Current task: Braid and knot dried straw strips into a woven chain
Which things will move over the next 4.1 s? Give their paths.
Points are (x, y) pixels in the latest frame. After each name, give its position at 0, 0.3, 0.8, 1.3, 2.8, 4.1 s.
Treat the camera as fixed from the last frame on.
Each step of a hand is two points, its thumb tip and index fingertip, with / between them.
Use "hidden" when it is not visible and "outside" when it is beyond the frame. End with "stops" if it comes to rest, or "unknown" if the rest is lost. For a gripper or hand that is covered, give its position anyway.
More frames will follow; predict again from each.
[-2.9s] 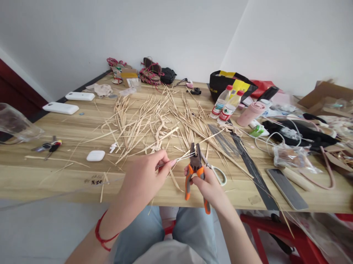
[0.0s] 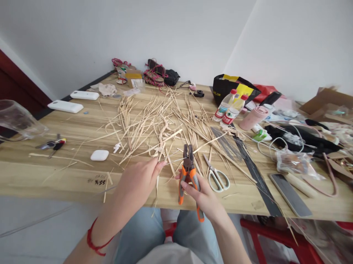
orange and grey pliers: (189, 176) (190, 177) (192, 176) (196, 176) (199, 178) (230, 169)
thin silver wire: (110, 188) (109, 191) (120, 185) (122, 179) (117, 176) (138, 174)
left hand: (162, 165)/(158, 173) (165, 167)/(160, 179) (170, 167)/(169, 172) (171, 165)/(170, 170) (167, 162)/(162, 168) (181, 169)/(185, 177)
right hand: (183, 182)/(179, 176) (183, 183)/(180, 176) (185, 182)/(181, 174) (190, 181)/(188, 172) (195, 180)/(192, 175) (204, 169)/(199, 163)

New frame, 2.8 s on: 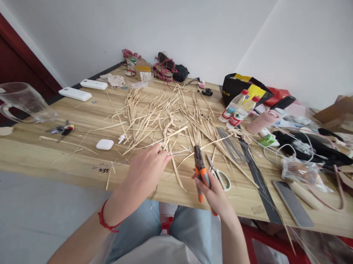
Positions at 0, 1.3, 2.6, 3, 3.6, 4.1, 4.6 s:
orange and grey pliers: (202, 176) (234, 171) stops
thin silver wire: (121, 166) (141, 166) (153, 165) (155, 167) (156, 168) (156, 168) (163, 164)
left hand: (171, 157)/(166, 162) (185, 165)/(187, 174) (193, 167)/(203, 167) (195, 168)/(205, 165) (195, 170)/(205, 168) (196, 170)/(204, 169) (195, 166)/(201, 166)
right hand: (197, 178)/(195, 173) (208, 168)/(202, 162) (205, 165)/(203, 163) (207, 166)/(206, 164) (208, 167)/(206, 165) (208, 167)/(207, 165) (214, 165)/(206, 158)

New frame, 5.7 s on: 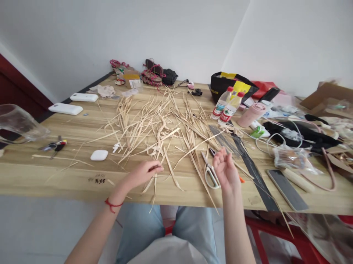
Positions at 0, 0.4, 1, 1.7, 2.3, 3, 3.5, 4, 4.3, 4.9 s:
thin silver wire: (179, 165) (178, 161) (183, 155) (204, 159) (203, 156) (201, 155) (191, 153) (191, 155) (192, 152) (195, 155)
left hand: (162, 169)/(160, 174) (162, 158)/(165, 162) (170, 154)/(173, 147) (154, 163)/(152, 181) (151, 169)/(152, 186) (153, 178)/(157, 192) (166, 180)/(166, 195) (163, 178)/(162, 195) (163, 175)/(165, 191) (146, 196)/(150, 192)
right hand: (230, 153)/(225, 149) (210, 164)/(210, 162) (202, 155)/(194, 156) (220, 150)/(216, 150) (206, 154)/(208, 152) (202, 152)/(203, 150) (182, 161)/(180, 160) (185, 159)/(179, 162) (186, 159)/(181, 157) (193, 158)/(190, 156)

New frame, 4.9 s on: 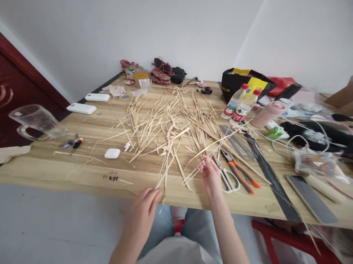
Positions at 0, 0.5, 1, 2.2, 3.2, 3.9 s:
thin silver wire: (208, 156) (207, 144) (199, 128) (198, 129) (186, 147) (192, 151)
left hand: (159, 196)/(162, 192) (148, 179)/(142, 163) (189, 148)/(190, 156) (186, 147)/(185, 155) (185, 150)/(183, 157) (174, 142)/(176, 140)
right hand: (207, 160)/(203, 157) (204, 157)/(200, 157) (195, 136)/(192, 137) (191, 137)/(188, 140) (187, 140)/(185, 138) (194, 138)/(193, 135)

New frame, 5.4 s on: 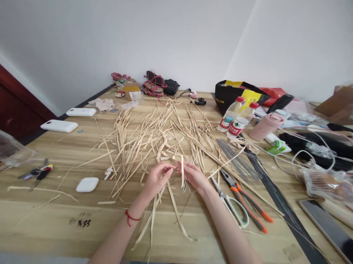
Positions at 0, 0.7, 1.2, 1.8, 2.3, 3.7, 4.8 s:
orange and grey pliers: (242, 197) (242, 197) (242, 197) (242, 197) (241, 194) (195, 232) (191, 230)
thin silver wire: (185, 181) hidden hidden (190, 176) (193, 173) (189, 174) (190, 174)
short flat straw strip: (182, 169) (183, 168) (183, 170) (188, 178) hidden (176, 165) (176, 165)
left hand: (173, 171)/(176, 169) (198, 211)/(210, 201) (194, 212)/(206, 205) (177, 184)/(185, 178) (188, 180)/(192, 184) (184, 181)/(191, 178) (185, 182)/(192, 180)
right hand: (183, 165)/(178, 164) (204, 156)/(178, 160) (201, 157)/(174, 160) (260, 240)/(254, 237) (250, 203)/(243, 190) (199, 255)/(188, 231) (190, 250)/(182, 233)

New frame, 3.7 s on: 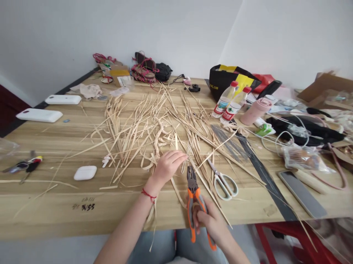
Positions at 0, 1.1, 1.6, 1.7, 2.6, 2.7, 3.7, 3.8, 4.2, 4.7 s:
orange and grey pliers: (195, 200) (191, 200) (191, 201) (191, 201) (192, 205) (194, 203) (202, 207) (203, 207) (204, 208) (208, 215)
thin silver wire: (187, 155) (188, 155) (188, 155) (189, 155) (189, 157) (186, 157) (188, 158) (189, 158) (189, 158) (190, 164)
left hand: (183, 161)/(188, 159) (184, 162)/(190, 160) (184, 163)/(190, 160) (184, 162)/(190, 159) (185, 163)/(191, 161) (182, 160)/(186, 160) (197, 169)/(194, 168) (197, 170)/(194, 169) (198, 172)/(194, 169) (192, 162)/(199, 172)
right hand: (198, 218)/(187, 202) (191, 216)/(182, 205) (191, 216)/(184, 202) (191, 216)/(184, 201) (187, 204)/(185, 204) (188, 199)/(187, 206) (193, 204)/(199, 211) (193, 204)/(199, 212) (195, 205)/(200, 213) (200, 214)/(202, 218)

